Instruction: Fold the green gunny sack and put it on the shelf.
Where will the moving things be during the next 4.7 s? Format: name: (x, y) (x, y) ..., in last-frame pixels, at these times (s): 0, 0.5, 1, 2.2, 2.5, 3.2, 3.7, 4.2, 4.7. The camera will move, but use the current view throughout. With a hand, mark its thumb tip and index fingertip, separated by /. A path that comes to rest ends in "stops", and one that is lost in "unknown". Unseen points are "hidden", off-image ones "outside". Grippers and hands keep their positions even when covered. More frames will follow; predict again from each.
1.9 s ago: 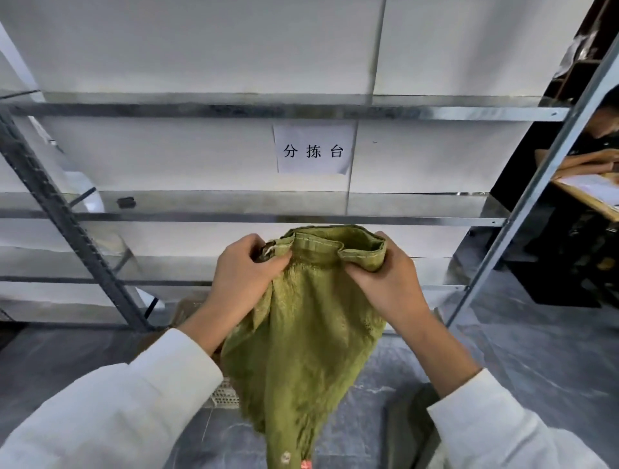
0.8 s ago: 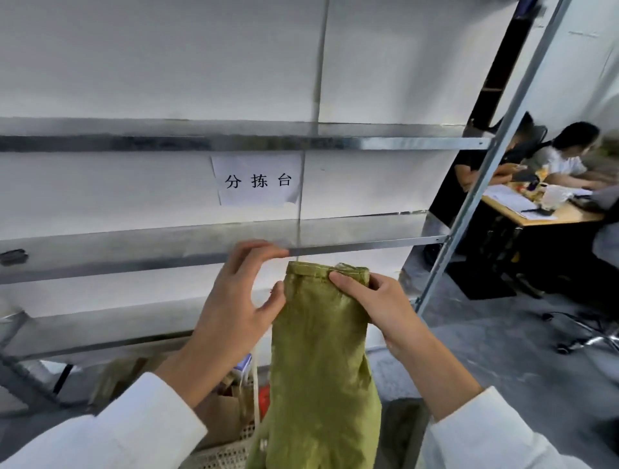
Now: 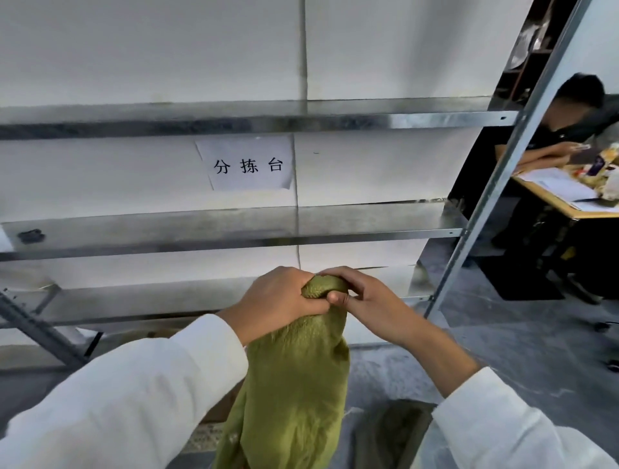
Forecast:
green woven gunny sack: (295, 387) (362, 362) (392, 373) (370, 393) (366, 397) (376, 398) (389, 401) (392, 387) (393, 385)
left hand: (333, 301)/(309, 305) (383, 313)/(357, 255) (390, 298)/(368, 282) (350, 307)/(339, 287) (343, 296)/(344, 299) (369, 322)/(354, 278) (372, 320)/(356, 310) (386, 337)/(366, 282) (373, 300)/(357, 296)
right hand: (325, 293)/(316, 279) (360, 254)/(352, 279) (393, 258)/(384, 253) (371, 301)/(371, 287) (369, 338)/(378, 282) (378, 301)/(375, 285) (389, 328)/(382, 291) (402, 299)/(394, 295) (395, 325)/(397, 284)

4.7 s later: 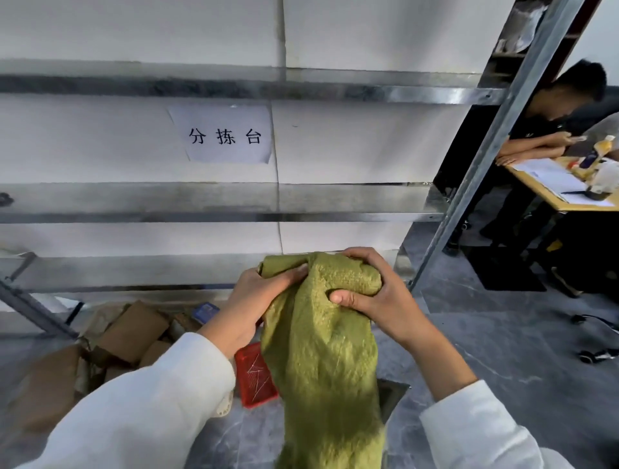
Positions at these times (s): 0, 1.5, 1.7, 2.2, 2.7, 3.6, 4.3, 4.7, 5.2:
green woven gunny sack: (325, 358) (300, 362) (302, 365) (320, 343) (323, 342) (317, 335) (311, 348) (324, 349) (318, 343)
left hand: (312, 271)/(303, 268) (312, 283)/(295, 269) (312, 313)/(291, 247) (313, 272)/(305, 235) (316, 258)/(303, 240) (325, 287)/(280, 224) (321, 282)/(309, 262) (313, 308)/(290, 234) (310, 280)/(294, 260)
right hand: (333, 298)/(343, 258) (329, 299)/(347, 273) (336, 286)/(345, 275) (346, 265)/(351, 247) (344, 291)/(361, 243) (347, 264)/(347, 247) (327, 308)/(345, 241) (340, 283)/(346, 263) (322, 314)/(344, 260)

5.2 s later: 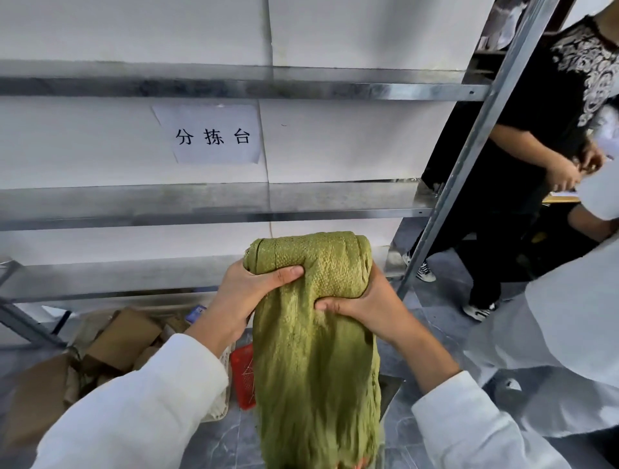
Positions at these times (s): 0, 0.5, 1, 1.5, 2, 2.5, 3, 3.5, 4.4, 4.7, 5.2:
green woven gunny sack: (314, 338) (326, 341) (324, 341) (305, 350) (318, 341) (319, 322) (306, 329) (320, 312) (301, 296) (304, 290) (324, 274)
left hand: (304, 276)/(288, 258) (309, 262)/(293, 253) (315, 294)/(289, 234) (272, 261)/(278, 266) (308, 306)/(278, 238) (311, 279)/(287, 232) (307, 259)/(285, 279) (308, 296)/(281, 235) (263, 268)/(271, 263) (272, 246)/(293, 266) (281, 281)/(277, 238)
right hand: (317, 309)/(337, 256) (326, 294)/(349, 245) (334, 277)/(342, 255) (326, 303)/(347, 225) (332, 287)/(351, 232) (341, 275)/(353, 243) (331, 304)/(367, 224) (334, 279)/(357, 221) (327, 310)/(350, 249) (321, 297)/(347, 237) (337, 264)/(343, 253)

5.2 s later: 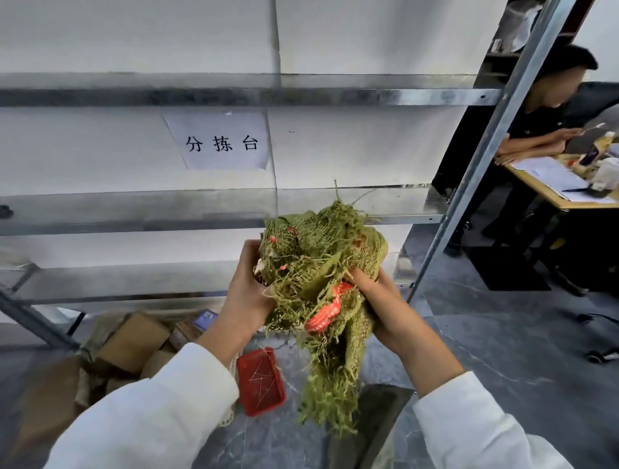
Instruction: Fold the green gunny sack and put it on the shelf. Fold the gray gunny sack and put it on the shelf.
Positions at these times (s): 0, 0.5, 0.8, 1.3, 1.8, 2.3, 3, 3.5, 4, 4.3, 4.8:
green woven gunny sack: (324, 285) (304, 258) (298, 228) (288, 190) (298, 190) (297, 187) (314, 370) stops
left hand: (283, 290)/(278, 247) (276, 270)/(270, 242) (271, 239)/(270, 218) (277, 190)/(272, 191) (282, 193)/(279, 183) (282, 196)/(276, 183) (365, 275)/(358, 245) (366, 413)/(362, 378) outside/(354, 463) outside outside
right hand: (339, 274)/(346, 262) (314, 273)/(338, 236) (305, 239)/(331, 215) (299, 203)/(313, 186) (315, 197)/(315, 191) (310, 201)/(322, 186) (391, 271)/(406, 239) (397, 415)/(408, 381) outside outside outside

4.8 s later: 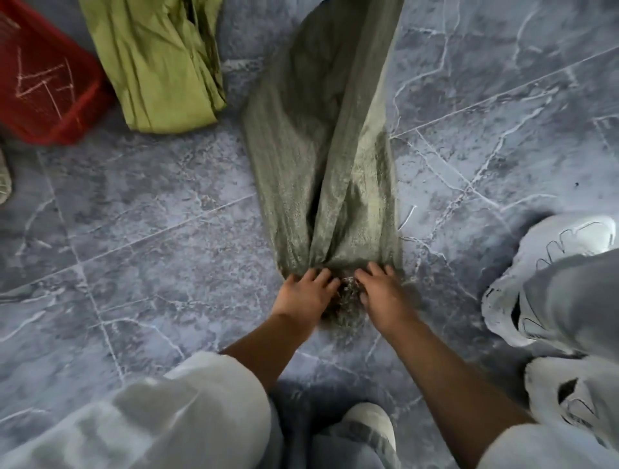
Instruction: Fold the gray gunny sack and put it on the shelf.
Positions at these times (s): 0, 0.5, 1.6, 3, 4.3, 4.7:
gray woven gunny sack: (324, 155) (319, 136) hidden hidden hidden hidden
left hand: (322, 308)/(338, 271) (189, 210)/(241, 133) unknown
right hand: (364, 290)/(352, 269) (435, 143)/(372, 79) unknown

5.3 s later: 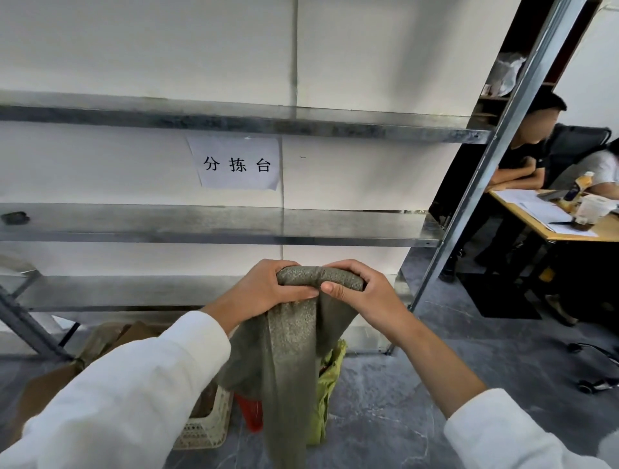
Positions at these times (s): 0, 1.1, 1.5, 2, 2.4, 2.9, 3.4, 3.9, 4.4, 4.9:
gray woven gunny sack: (290, 353) (311, 341) (320, 333) (303, 316) (303, 344) (309, 309) (320, 343) (302, 309) (314, 338) (289, 321)
left hand: (318, 290)/(311, 283) (324, 293)/(297, 244) (311, 302)/(307, 249) (296, 279)/(299, 255) (295, 262)/(283, 237) (307, 290)/(298, 252) (313, 313)/(303, 258) (294, 307)/(292, 280) (296, 329)/(308, 278) (280, 316)/(286, 302)
right hand: (321, 283)/(323, 270) (322, 270)/(344, 262) (334, 261)/(334, 266) (313, 293)/(324, 254) (316, 275)/(322, 257) (318, 258)/(316, 271) (313, 288)/(325, 274) (296, 321)/(314, 270) (315, 309)/(326, 302) (301, 338)/(288, 275)

